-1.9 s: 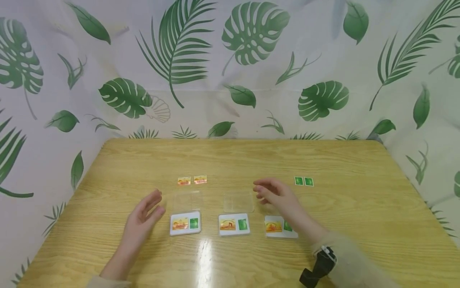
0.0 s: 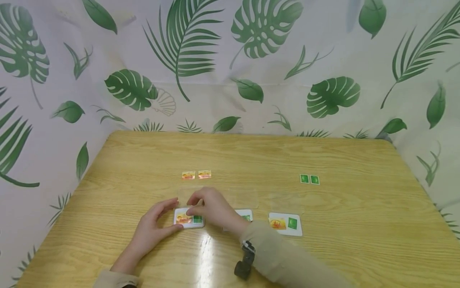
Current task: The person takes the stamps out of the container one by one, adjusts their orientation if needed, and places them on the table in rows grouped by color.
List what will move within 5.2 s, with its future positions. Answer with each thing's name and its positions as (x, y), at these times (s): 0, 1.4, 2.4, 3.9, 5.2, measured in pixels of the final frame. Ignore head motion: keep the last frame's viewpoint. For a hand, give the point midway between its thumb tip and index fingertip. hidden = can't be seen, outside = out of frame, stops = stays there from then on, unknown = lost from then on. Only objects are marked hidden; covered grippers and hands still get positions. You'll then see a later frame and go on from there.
yellow-orange stamp: (184, 219) (181, 217) (202, 190) (218, 174) (219, 173)
right hand: (198, 204) (192, 210) (212, 186) (226, 170) (212, 186)

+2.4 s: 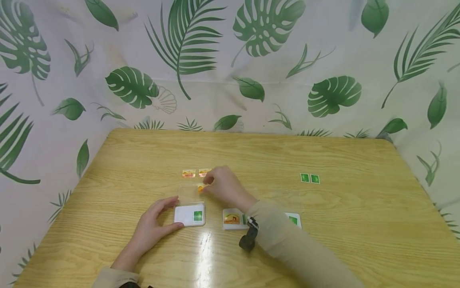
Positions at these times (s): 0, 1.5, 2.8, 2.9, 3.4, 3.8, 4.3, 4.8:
yellow-orange stamp: (203, 189) (219, 172) stops
right hand: (212, 185) (226, 168) (213, 185) (210, 190) (206, 208) stops

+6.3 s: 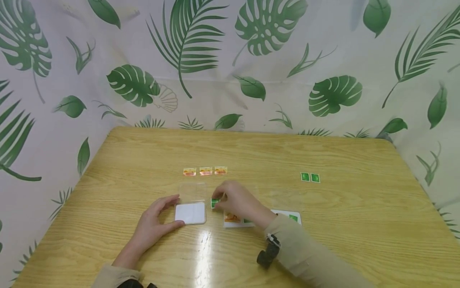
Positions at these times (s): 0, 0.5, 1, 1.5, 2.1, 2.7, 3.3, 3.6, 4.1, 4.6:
green stamp: (215, 203) (236, 192) (263, 179) (285, 174) (292, 174) stops
right hand: (221, 199) (241, 189) (267, 177) (286, 172) (293, 171) (294, 172) (294, 172) (295, 168) (283, 172) (266, 184)

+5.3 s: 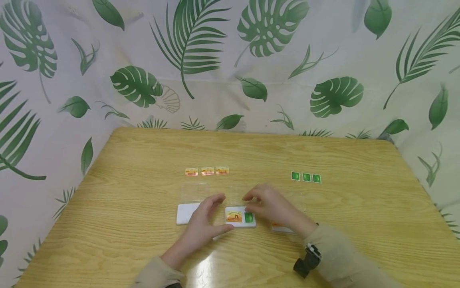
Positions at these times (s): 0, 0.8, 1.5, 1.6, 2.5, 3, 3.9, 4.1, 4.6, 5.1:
yellow-orange stamp with red arch: (234, 217) (233, 217) (234, 216) (234, 216) (240, 198) (241, 173) (237, 170) stops
right hand: (250, 200) (242, 208) (241, 209) (241, 209) (248, 195) (248, 171) (244, 167) stops

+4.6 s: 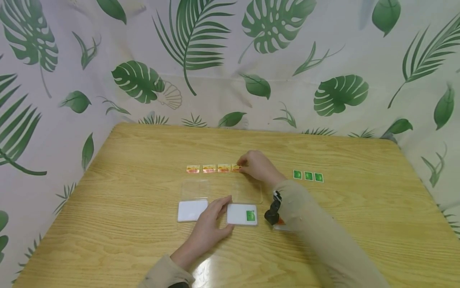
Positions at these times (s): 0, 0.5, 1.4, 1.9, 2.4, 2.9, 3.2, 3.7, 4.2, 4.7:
green stamp: (250, 215) (250, 215) (250, 215) (251, 215) (250, 214) (251, 214) (253, 215) (264, 206) (294, 191) (322, 179)
right hand: (245, 165) (246, 164) (254, 199) (254, 209) (254, 210) (255, 208) (257, 206) (267, 199) (294, 184) (320, 172)

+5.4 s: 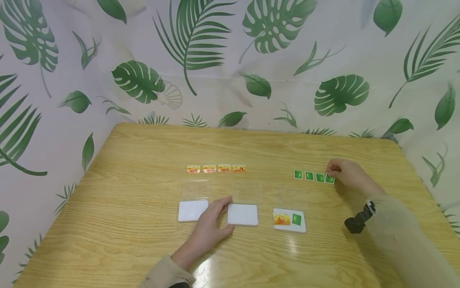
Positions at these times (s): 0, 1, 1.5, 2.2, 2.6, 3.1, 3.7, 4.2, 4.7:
left hand: (239, 206) (239, 206) (239, 206) (239, 206) (240, 204) (254, 203) (275, 207) (281, 210) (281, 211)
right hand: (327, 171) (326, 172) (326, 172) (322, 175) (312, 183) (296, 197) (288, 211) stops

